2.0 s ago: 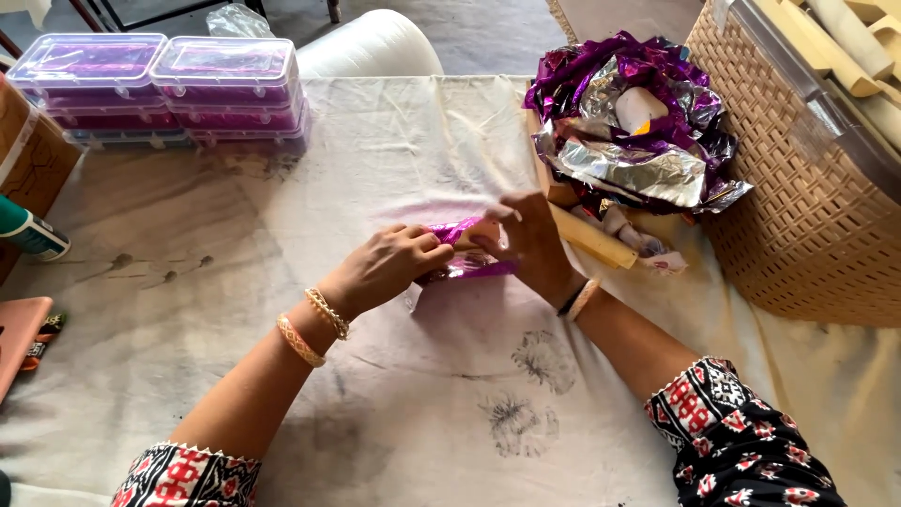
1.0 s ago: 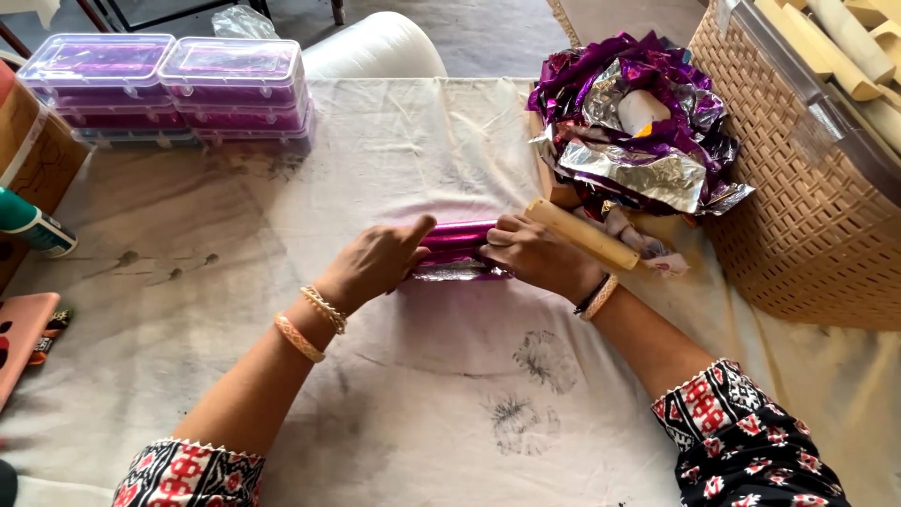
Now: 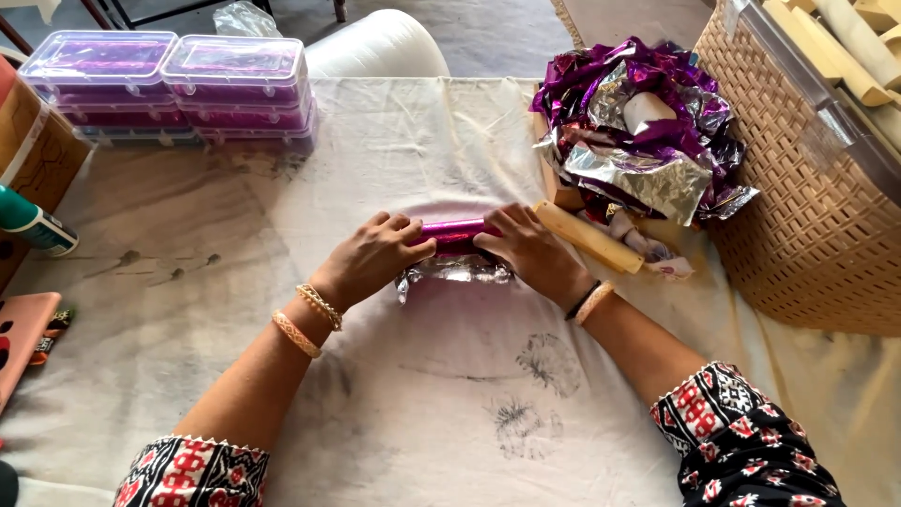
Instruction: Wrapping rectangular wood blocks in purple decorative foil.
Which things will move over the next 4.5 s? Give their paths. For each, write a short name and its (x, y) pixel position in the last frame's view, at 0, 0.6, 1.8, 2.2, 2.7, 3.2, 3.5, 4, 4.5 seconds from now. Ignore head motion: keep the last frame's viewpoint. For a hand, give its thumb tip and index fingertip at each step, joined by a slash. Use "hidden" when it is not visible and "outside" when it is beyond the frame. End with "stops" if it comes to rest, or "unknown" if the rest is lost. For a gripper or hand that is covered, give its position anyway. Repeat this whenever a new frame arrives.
left hand: (412, 254)/(428, 243) (415, 253)/(432, 232) (406, 259)/(418, 252) (409, 252)/(435, 235) (438, 300)/(423, 244) (423, 256)/(413, 251) (414, 218)/(408, 215) (406, 214)/(413, 212) (435, 249)/(464, 223)
right hand: (494, 249)/(476, 238) (483, 247)/(476, 232) (493, 254)/(475, 252) (508, 276)/(488, 272) (506, 229)/(505, 217) (502, 225)/(495, 213) (497, 214)/(494, 203) (497, 216)/(489, 214) (493, 215)/(476, 212)

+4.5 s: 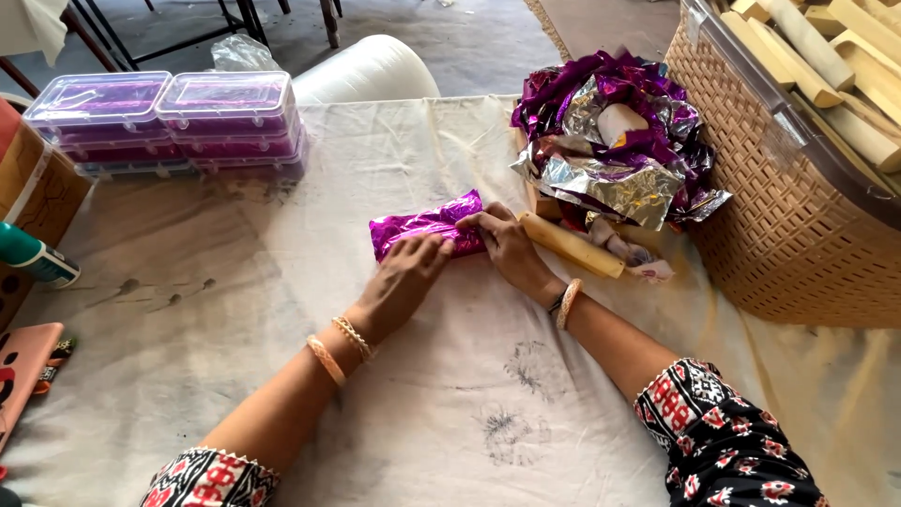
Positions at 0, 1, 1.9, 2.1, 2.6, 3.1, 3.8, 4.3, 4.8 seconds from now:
purple foil-wrapped wood block: (429, 232) (436, 247) (411, 234) (399, 227) (374, 212) (374, 212) (362, 221) stops
pale grooved wood block: hidden hidden (596, 227) (596, 227) (596, 227) (596, 227) (596, 227) (599, 230) (535, 267)
left hand: (423, 262)/(450, 235) (429, 267)/(431, 239) (400, 256)/(399, 227) (387, 250)/(386, 222) (356, 228)/(357, 202) (356, 234)/(356, 208) (489, 213)/(489, 201) (546, 247)/(540, 229) (492, 274)/(491, 260)
right hand: (478, 226)/(461, 224) (476, 239)/(463, 232) (492, 230)/(486, 220) (477, 241)/(478, 225) (475, 246)/(477, 229) (475, 245)/(479, 229) (606, 155)/(599, 163) (607, 187)/(618, 194) (589, 244)/(590, 232)

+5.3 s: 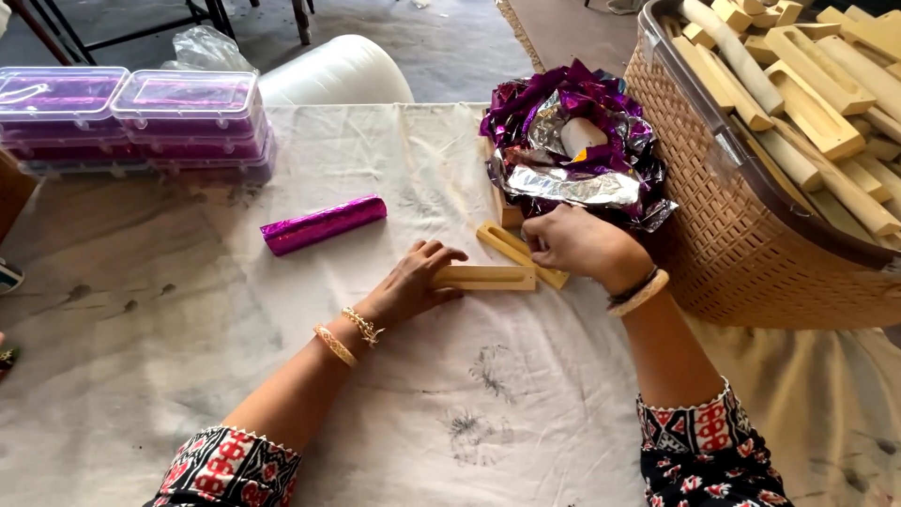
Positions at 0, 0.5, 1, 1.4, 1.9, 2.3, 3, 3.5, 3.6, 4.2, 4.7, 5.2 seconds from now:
pale grooved wood block: (483, 277) (478, 282) (440, 282) (470, 279) (450, 260) (462, 281) (462, 281) (462, 281) (462, 281) (462, 281) (433, 285) (447, 270)
yellowish grooved wood block: (518, 252) (518, 252) (518, 252) (518, 252) (518, 252) (518, 252) (483, 246) (463, 242) (461, 245) (447, 234) (436, 257) (447, 254)
left hand: (462, 295)/(465, 259) (459, 293)/(460, 265) (460, 288)/(449, 243) (455, 264)/(452, 264) (422, 238)/(422, 235) (448, 253)/(456, 236) (480, 256)/(462, 232) (440, 245)/(428, 240) (446, 248)/(435, 243) (417, 233)/(406, 222) (400, 268)/(401, 254) (419, 267)/(414, 235)
right hand: (534, 256)/(539, 252) (538, 229)/(547, 240) (477, 276)/(466, 269) (504, 252)/(507, 244) (579, 250)/(577, 253) (574, 266)/(569, 240) (459, 248)/(467, 235) (496, 236)/(495, 232) (471, 241)/(469, 234) (522, 271)/(527, 248) (479, 285)/(477, 269) (473, 274)/(466, 246)

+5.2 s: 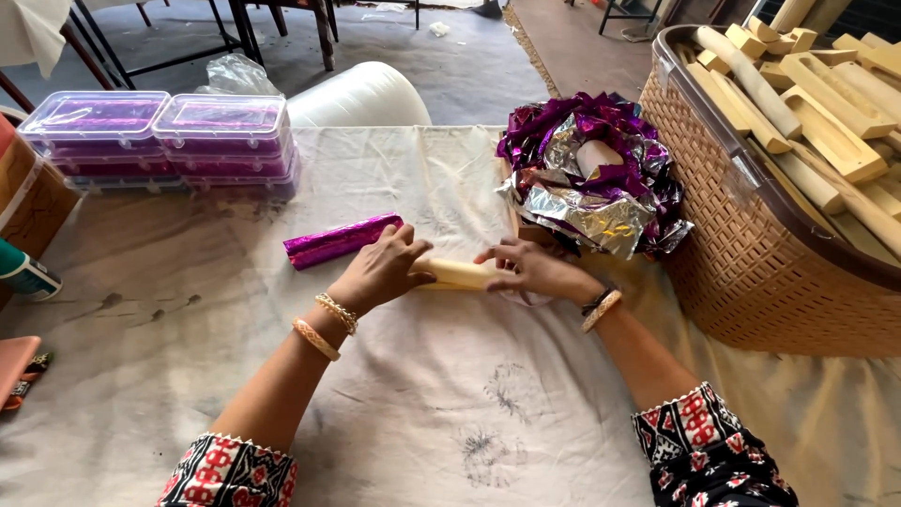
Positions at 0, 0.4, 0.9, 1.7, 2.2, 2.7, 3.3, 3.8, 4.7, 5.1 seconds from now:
pale grooved wood block: (459, 284) (458, 285) (456, 285) (485, 277) stops
yellowish grooved wood block: (459, 270) (457, 271) (455, 274) (489, 266) stops
purple and silver foil sheet: hidden hidden hidden hidden (575, 152) (553, 164) (569, 157) (549, 143) (445, 224) (431, 280)
left hand: (432, 282)/(427, 251) (420, 283)/(405, 271) (413, 293)/(414, 269) (445, 255)/(437, 243) (558, 151)/(567, 146) (541, 177)/(547, 171) (558, 133)/(546, 139) (504, 130)/(507, 126) (436, 188)/(430, 178) (411, 244)/(405, 232)
right hand: (484, 290)/(478, 263) (561, 289)/(549, 272) (489, 292)/(485, 267) (609, 154)/(615, 141) (590, 179)/(590, 187) (572, 177)/(609, 148) (588, 175)/(620, 148) (592, 173)/(626, 142) (467, 238)/(495, 169) (470, 245)/(463, 236)

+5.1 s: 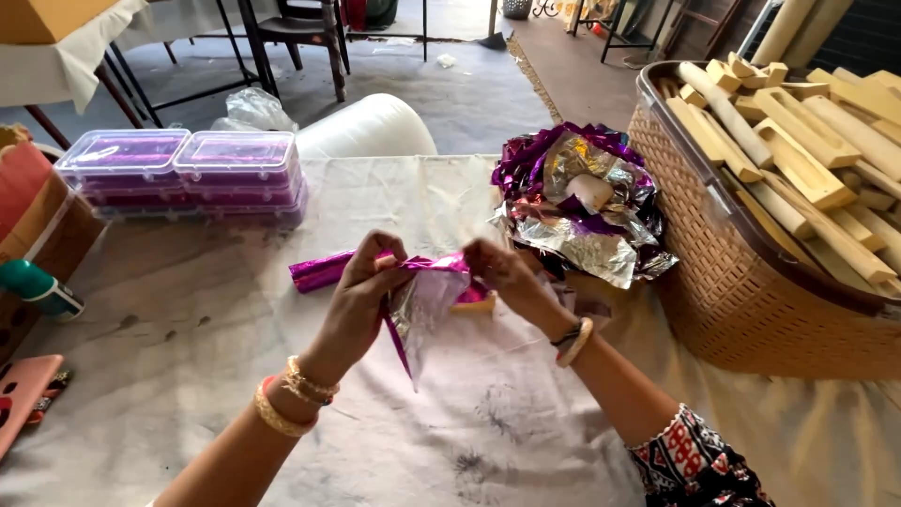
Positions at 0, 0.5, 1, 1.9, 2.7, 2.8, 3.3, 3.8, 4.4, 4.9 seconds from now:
pale grooved wood block: (474, 307) hidden hidden (467, 250) (432, 329) (452, 313) (429, 323) (443, 319) stops
yellowish grooved wood block: (479, 300) hidden hidden (467, 238) (430, 314) (451, 305) (428, 310) (442, 306) stops
purple and silver foil sheet: (425, 303) (439, 350) (404, 338) (444, 328) (423, 284) (423, 284) (436, 306) (445, 334) (445, 334) (438, 296)
left hand: (406, 269)/(401, 258) (441, 306)/(433, 294) (386, 274)/(377, 258) (401, 304)/(418, 271) (422, 302)/(415, 275) (458, 357)/(444, 304) (449, 373)/(440, 379) (410, 333)/(406, 302) (410, 303)/(396, 293) (394, 284)/(377, 233)
right hand: (466, 269)/(460, 261) (462, 282)/(449, 286) (457, 317)/(443, 271) (500, 274)/(493, 221) (470, 326)/(448, 299) (469, 327)/(449, 298) (464, 322)/(455, 294) (470, 324)/(460, 295) (464, 279)/(463, 241) (469, 283)/(462, 239)

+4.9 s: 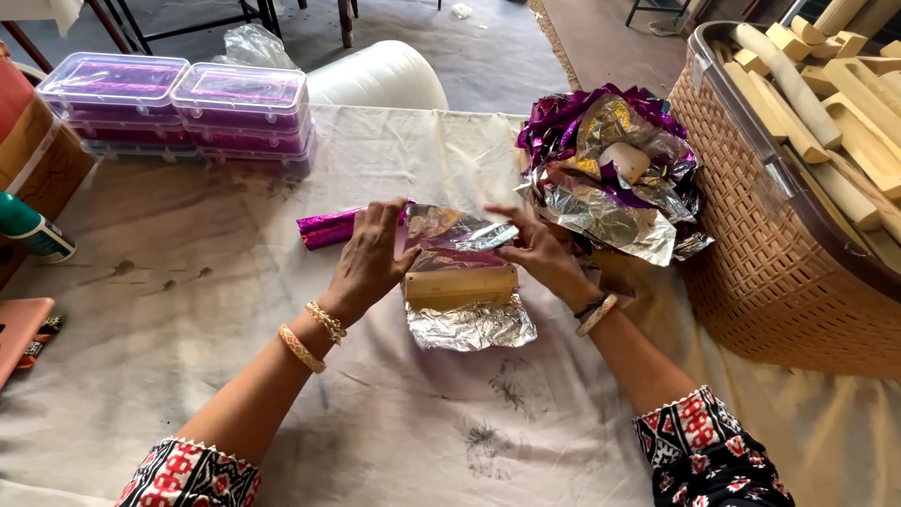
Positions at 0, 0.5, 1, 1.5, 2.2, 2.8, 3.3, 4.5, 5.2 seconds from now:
pale grooved wood block: (460, 297) (460, 297) hidden hidden (477, 284) hidden hidden hidden hidden
yellowish grooved wood block: (460, 282) (460, 282) hidden hidden (479, 274) hidden hidden hidden hidden
purple and silver foil sheet: (463, 268) (465, 301) (475, 302) (473, 307) (469, 302) (467, 299) stops
left hand: (416, 252)/(403, 196) (432, 275)/(415, 190) (430, 304)/(432, 296) (429, 299)/(445, 298) (413, 284)/(429, 274) (417, 283)/(411, 281) (424, 276)/(415, 245) (418, 282)/(427, 253) (414, 280)/(431, 259)
right hand: (493, 256)/(489, 209) (500, 282)/(480, 235) (511, 287)/(493, 282) (505, 291)/(492, 284) (502, 277)/(491, 263) (506, 262)/(498, 263) (503, 275)/(504, 257) (506, 280)/(500, 255) (510, 281)/(505, 261)

